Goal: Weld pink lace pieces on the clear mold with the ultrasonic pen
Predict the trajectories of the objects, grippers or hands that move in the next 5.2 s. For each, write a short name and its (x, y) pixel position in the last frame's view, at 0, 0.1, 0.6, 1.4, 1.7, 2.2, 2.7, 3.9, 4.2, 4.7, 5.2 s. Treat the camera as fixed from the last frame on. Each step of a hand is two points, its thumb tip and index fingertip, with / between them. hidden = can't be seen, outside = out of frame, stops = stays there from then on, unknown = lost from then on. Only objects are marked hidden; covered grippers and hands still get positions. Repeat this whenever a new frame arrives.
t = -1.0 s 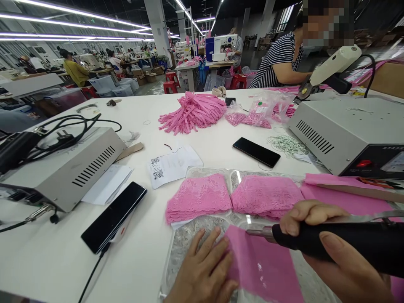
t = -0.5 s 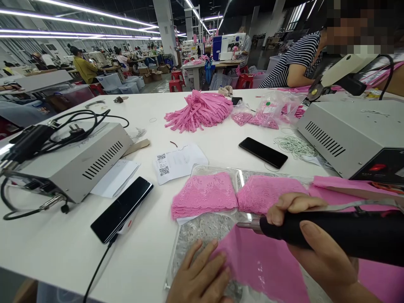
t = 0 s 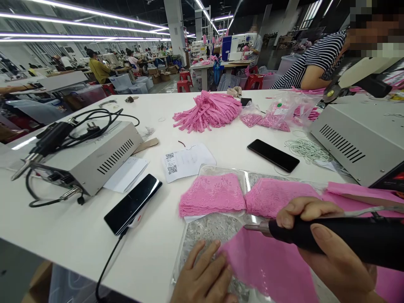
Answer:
black ultrasonic welding pen: (335, 238) (335, 239) (322, 250) (300, 251) (295, 257) (361, 254) hidden hidden hidden hidden hidden
left hand: (238, 300)/(229, 270) (239, 302)/(230, 269) (234, 302)/(226, 270) outside/(225, 274) outside/(223, 277) (220, 290)/(222, 271) (298, 300)/(298, 292) outside outside outside outside
right hand: (311, 220)/(308, 220) (314, 221)/(311, 221) (302, 231)/(297, 231) (301, 237)/(294, 232) (288, 246)/(282, 240) (378, 241)/(375, 234) outside outside outside outside unknown

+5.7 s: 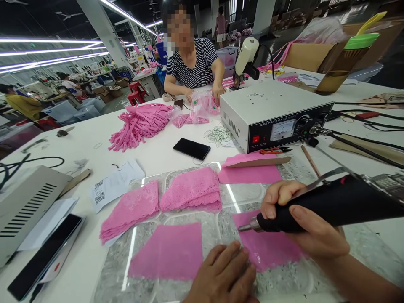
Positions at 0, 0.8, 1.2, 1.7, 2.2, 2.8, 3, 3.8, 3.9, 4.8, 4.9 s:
black ultrasonic welding pen: (319, 207) (335, 215) (329, 214) (394, 202) (365, 201) (353, 199) (358, 198) outside outside outside outside
left hand: outside/(253, 269) outside/(258, 278) outside/(258, 278) (255, 281)/(252, 257) (242, 249)/(244, 229) (243, 251)/(244, 232) (241, 249)/(244, 230) (293, 240)/(289, 220) (294, 240)/(290, 220) stops
right hand: (290, 205)/(284, 205) (311, 216)/(296, 212) (305, 214)/(294, 212) (373, 193)/(356, 191) (334, 191)/(323, 188) (327, 191)/(317, 189) (324, 190)/(316, 191) (393, 183)/(380, 179) (392, 183)/(380, 180) outside/(396, 180) outside

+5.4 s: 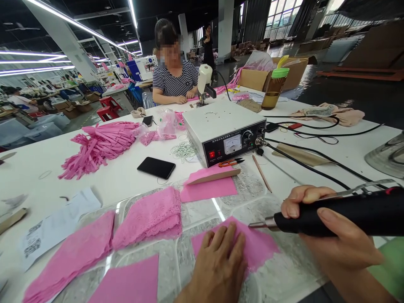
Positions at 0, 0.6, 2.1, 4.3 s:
black ultrasonic welding pen: (331, 216) (334, 214) (361, 220) hidden
left hand: (243, 257)/(245, 236) (243, 255)/(244, 236) (241, 254)/(244, 235) outside
right hand: (322, 208)/(311, 204) (312, 207)/(305, 205) (341, 214)/(329, 208) unknown

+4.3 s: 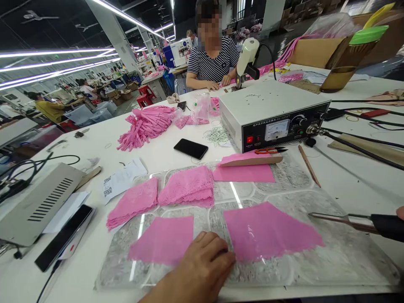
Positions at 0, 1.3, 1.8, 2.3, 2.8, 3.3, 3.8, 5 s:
pink lace piece with lining: (164, 239) hidden (170, 249) (167, 240) (136, 205) hidden hidden hidden
pink lace piece with lining: (268, 231) (177, 241) (170, 244) (167, 237) (137, 203) hidden hidden hidden
thin pink lace piece: hidden hidden hidden hidden hidden (177, 188) (175, 191) (156, 243)
left hand: (232, 263)/(239, 262) (144, 234)/(146, 241) (130, 255)/(136, 254) (128, 253)/(133, 255) (107, 218)/(113, 219) (167, 208)/(167, 206) (159, 195)/(165, 201) (160, 215)/(166, 214)

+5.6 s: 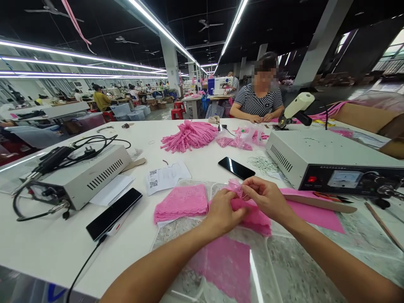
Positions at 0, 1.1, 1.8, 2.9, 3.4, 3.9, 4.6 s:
thin pink lace piece: (239, 190) (348, 280) (360, 281) (345, 274) stops
stack of plain pink fabric: (309, 209) (309, 209) (309, 209) (309, 209) (309, 209) (309, 209) (303, 203)
brown cardboard strip: (319, 203) (319, 203) (319, 203) (319, 203) (319, 203) (319, 203) (307, 198)
left hand: (245, 208)/(240, 203) (297, 286)/(312, 280) outside outside outside outside (287, 202)/(292, 197)
right hand: (240, 186)/(243, 191) outside outside outside outside unknown

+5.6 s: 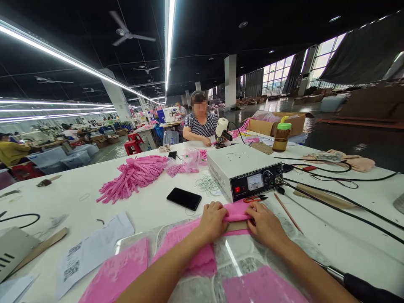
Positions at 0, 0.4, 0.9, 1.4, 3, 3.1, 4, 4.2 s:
stack of plain pink fabric: (237, 215) (238, 216) (239, 218) (239, 217) (237, 217) (236, 218) (231, 221) (230, 221)
left hand: (231, 221)/(228, 213) (231, 228)/(232, 222) (234, 226)/(233, 220) (235, 224)/(233, 218) (230, 222)/(229, 216) (230, 222)/(230, 216) (234, 212)/(233, 205) (232, 213)/(231, 206)
right hand: (243, 218)/(244, 213) (254, 230)/(242, 217) (244, 223)/(245, 220) (244, 221)/(244, 216) (245, 221)/(244, 218) (245, 222)/(245, 218) (229, 212)/(229, 207) (232, 210)/(232, 205)

